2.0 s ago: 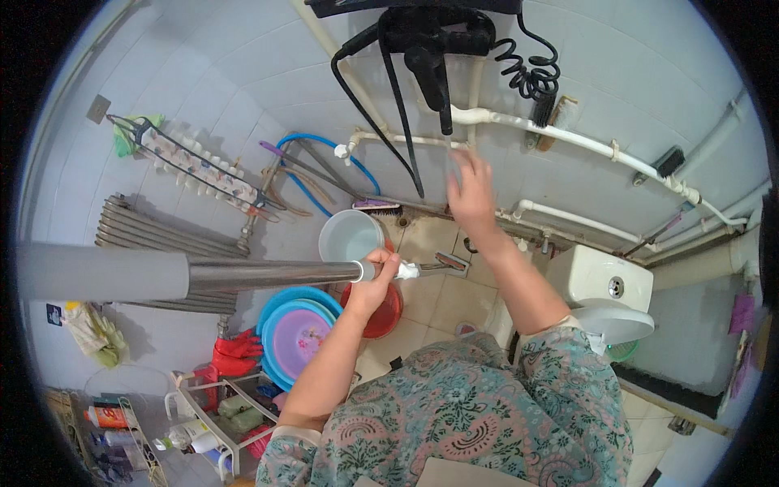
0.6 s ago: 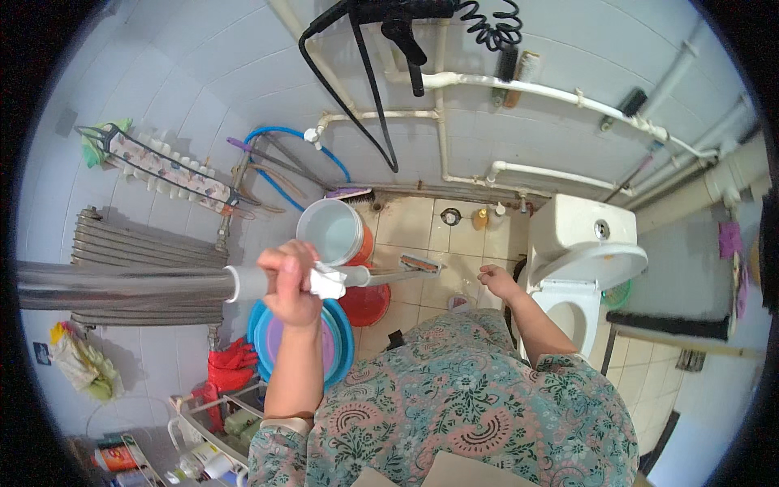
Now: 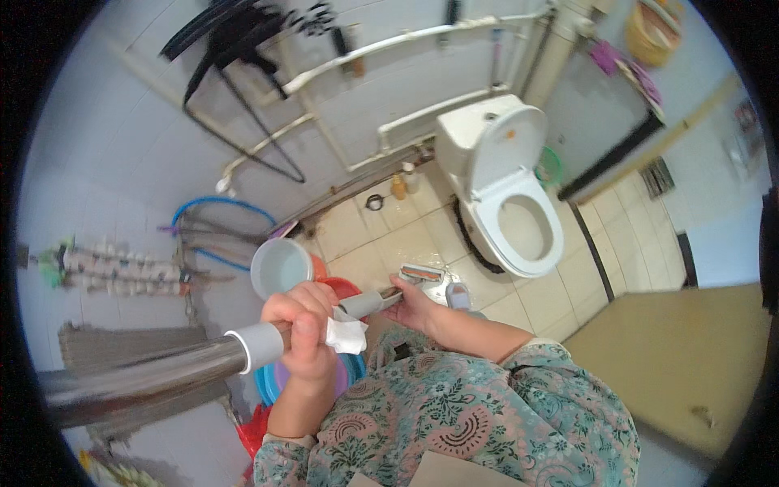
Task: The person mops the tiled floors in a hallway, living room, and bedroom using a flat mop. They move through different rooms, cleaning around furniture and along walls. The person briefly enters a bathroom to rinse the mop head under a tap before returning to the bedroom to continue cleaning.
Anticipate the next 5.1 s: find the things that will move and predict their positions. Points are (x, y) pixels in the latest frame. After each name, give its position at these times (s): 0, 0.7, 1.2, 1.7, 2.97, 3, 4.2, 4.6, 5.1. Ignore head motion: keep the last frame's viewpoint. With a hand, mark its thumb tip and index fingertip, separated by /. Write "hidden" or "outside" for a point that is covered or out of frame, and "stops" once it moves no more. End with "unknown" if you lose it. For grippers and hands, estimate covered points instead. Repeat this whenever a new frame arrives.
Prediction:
flat mop with steel and white handle: (371, 302) (602, 285) (669, 253) (692, 222) (735, 228) (737, 228) (761, 303) hidden hidden
crumpled white tissue: (346, 335) (670, 295) (723, 254) (726, 204) (752, 214) (754, 213) hidden hidden hidden
left hand: (300, 311)/(308, 324) (674, 290)/(661, 276) (723, 247)/(720, 241) (726, 198)/(724, 193) (752, 211)/(752, 208) (754, 211)/(754, 208) unknown
right hand: (394, 275)/(384, 291) (579, 278)/(571, 279) (639, 254)/(631, 255) (675, 237)/(670, 233) (723, 247)/(719, 247) (724, 248)/(720, 248) (743, 308)/(742, 312) (742, 347)/(740, 350) (732, 394)/(729, 397)

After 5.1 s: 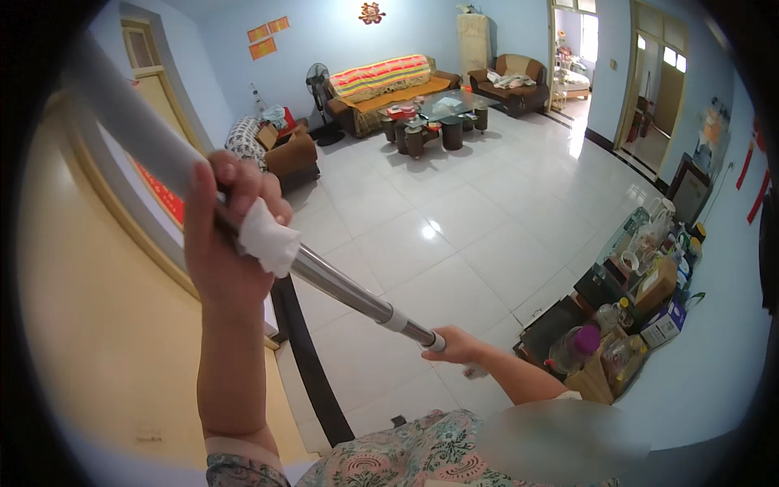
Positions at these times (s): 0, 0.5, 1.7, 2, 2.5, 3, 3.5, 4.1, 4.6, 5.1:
flat mop with steel and white handle: (416, 332) (402, 174) (452, 72) (461, 76) (487, 63) (497, 57) (515, 55) (526, 49) (521, 46) (531, 48)
crumpled white tissue: (269, 237) (361, 119) (458, 71) (466, 63) (482, 40) (491, 35) (518, 47) (528, 47) (524, 36) (538, 38)
left hand: (197, 165)/(231, 177) (341, 95)/(341, 106) (451, 64)/(450, 67) (462, 59)/(460, 59) (478, 31)/(478, 35) (488, 28)/(489, 31) (516, 43)/(517, 44) (526, 43)/(525, 44) (523, 32)/(523, 33) (538, 34)/(537, 35)
right hand: (426, 354)/(427, 348) (413, 215)/(416, 212) (469, 120)/(481, 119) (465, 100)/(469, 98) (491, 91)/(495, 89) (499, 73)/(501, 73) (514, 61)/(517, 62) (539, 75)/(539, 75) (550, 87)/(552, 85) (563, 85)/(565, 86)

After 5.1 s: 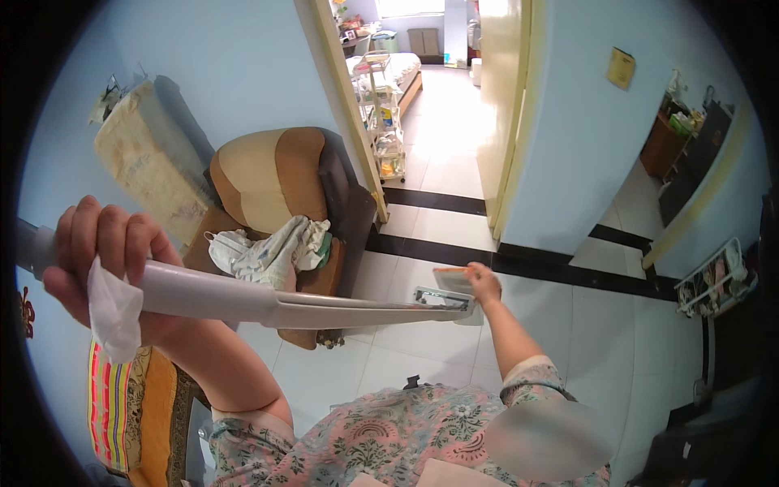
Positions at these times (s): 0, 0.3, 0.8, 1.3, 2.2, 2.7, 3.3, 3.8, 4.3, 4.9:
flat mop with steel and white handle: (207, 297) (264, 201) (377, 55) (433, 54) (447, 16) (458, 8) (455, 3) (463, 3) (466, 3) (453, 5)
crumpled white tissue: (116, 310) (252, 119) (387, 52) (415, 33) (423, 82) (426, 71) (429, 62) (438, 56) (444, 47) (433, 39)
left hand: (59, 293)/(77, 274) (220, 89)/(227, 101) (377, 42)/(372, 46) (422, 30)/(419, 28) (429, 74)/(428, 76) (438, 70)/(439, 65) (436, 56)/(437, 55) (443, 52)/(443, 50) (448, 42)/(447, 43) (436, 36)/(437, 35)
right hand: (466, 277)/(473, 266) (456, 210)/(467, 207) (422, 156)/(432, 139) (435, 86)/(440, 83) (440, 42)/(442, 41) (441, 23)/(442, 23) (436, 14)/(439, 15) (443, 11)/(446, 12) (447, 9)/(450, 10) (441, 6)/(443, 7)

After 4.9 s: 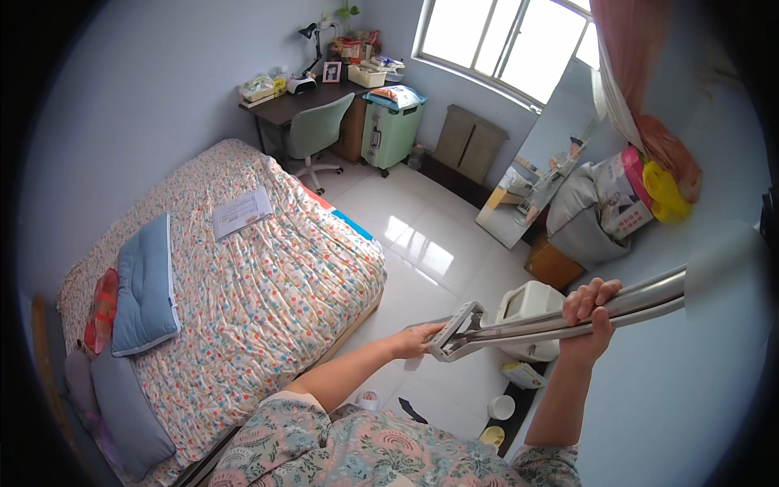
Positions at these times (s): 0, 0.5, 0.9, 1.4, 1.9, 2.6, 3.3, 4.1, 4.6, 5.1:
flat mop with steel and white handle: (651, 296) (598, 180) (576, 124) (530, 67) (411, 77) (407, 103) (349, 88) (324, 88) (315, 97) (321, 104)
crumpled white tissue: (413, 363) (402, 284) (397, 245) (393, 214) (436, 67) (425, 76) (352, 90) (322, 88) hidden hidden
green swivel chair: (318, 130) (318, 130) (318, 130) (318, 130) (318, 130) (318, 130) (318, 130) (321, 125) (340, 125) (359, 135)
left hand: (439, 349)/(453, 324) (454, 271)/(455, 259) (448, 217)/(444, 212) (387, 203)/(381, 208) (436, 51)/(427, 48) (415, 69)/(413, 69) (340, 86)/(339, 86) (310, 85)/(309, 84) (296, 91)/(296, 91) (299, 94)/(298, 93)
right hand: (602, 312)/(601, 300) (561, 173)/(561, 171) (545, 129)/(543, 129) (518, 82)/(514, 82) (434, 112)/(430, 108) (395, 134)/(391, 127) (341, 138)/(333, 134) (337, 115)/(332, 115) (371, 120)/(368, 123) (399, 136)/(393, 141)

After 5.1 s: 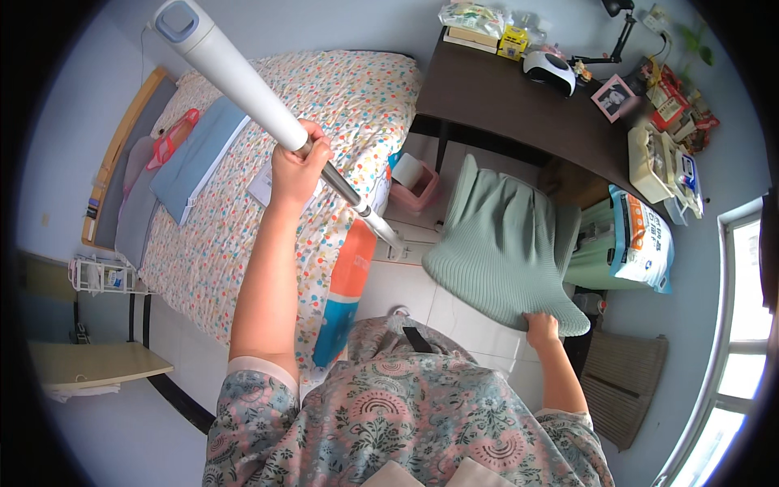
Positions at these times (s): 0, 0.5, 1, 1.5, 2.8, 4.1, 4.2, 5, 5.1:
flat mop with steel and white handle: (359, 205) (388, 260) (448, 319) (534, 313) (468, 263) (538, 171) (535, 171) (474, 184) (460, 192)
green swivel chair: (502, 253) (505, 327) (521, 379) (536, 416) (590, 349) stops
left hand: (326, 142)/(323, 142) (349, 193)/(348, 190) (466, 252)/(453, 254) (571, 244)/(555, 246) (422, 328)/(424, 304) (535, 204)/(525, 194) (533, 205)/(523, 195) (446, 241)/(440, 232) (429, 263)/(424, 251)
right hand: (533, 327)/(524, 317) (532, 403)/(529, 393) (513, 457)/(514, 449) (507, 474)/(521, 461) (447, 253)/(442, 260) (522, 181)/(527, 182) (521, 183)/(526, 184) (460, 204)/(468, 198) (443, 214)/(458, 204)

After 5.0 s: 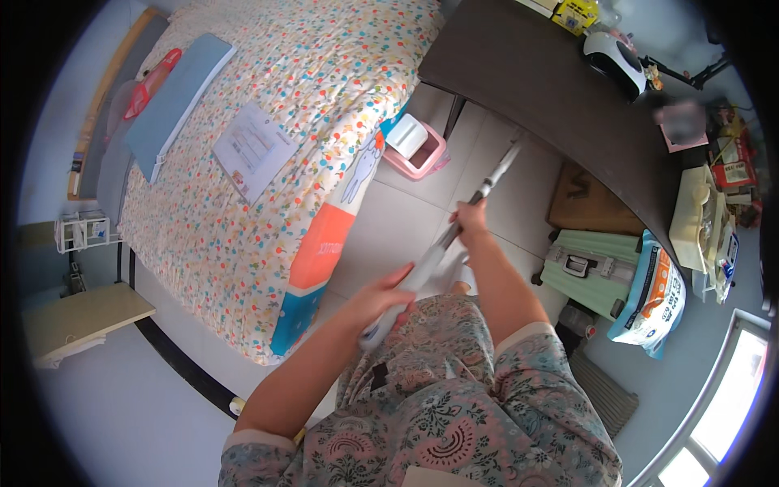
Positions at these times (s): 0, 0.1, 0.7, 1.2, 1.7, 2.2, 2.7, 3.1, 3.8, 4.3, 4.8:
flat mop with steel and white handle: (481, 195) (458, 204) (443, 240) (523, 191) (512, 217) (438, 277) (502, 240) (469, 307) (504, 209) (575, 191) (541, 202)
left hand: (414, 295)/(415, 264) (384, 323)/(388, 290) (366, 358)/(371, 328) (489, 290)/(491, 269) (476, 304)/(481, 285) (340, 381)/(346, 342) (437, 353)/(439, 303) (357, 403)/(372, 355) (455, 289)/(462, 270) (553, 240)/(548, 223) (499, 273)/(504, 261)
right hand: (459, 204)/(472, 197) (433, 217)/(457, 204) (407, 264)/(439, 243) (489, 214)/(508, 196) (478, 228)/(499, 215) (381, 291)/(429, 274) (459, 239)/(485, 231) (423, 300)/(459, 302) (476, 204)/(478, 206) (550, 191)/(550, 194) (521, 203)/(522, 208)

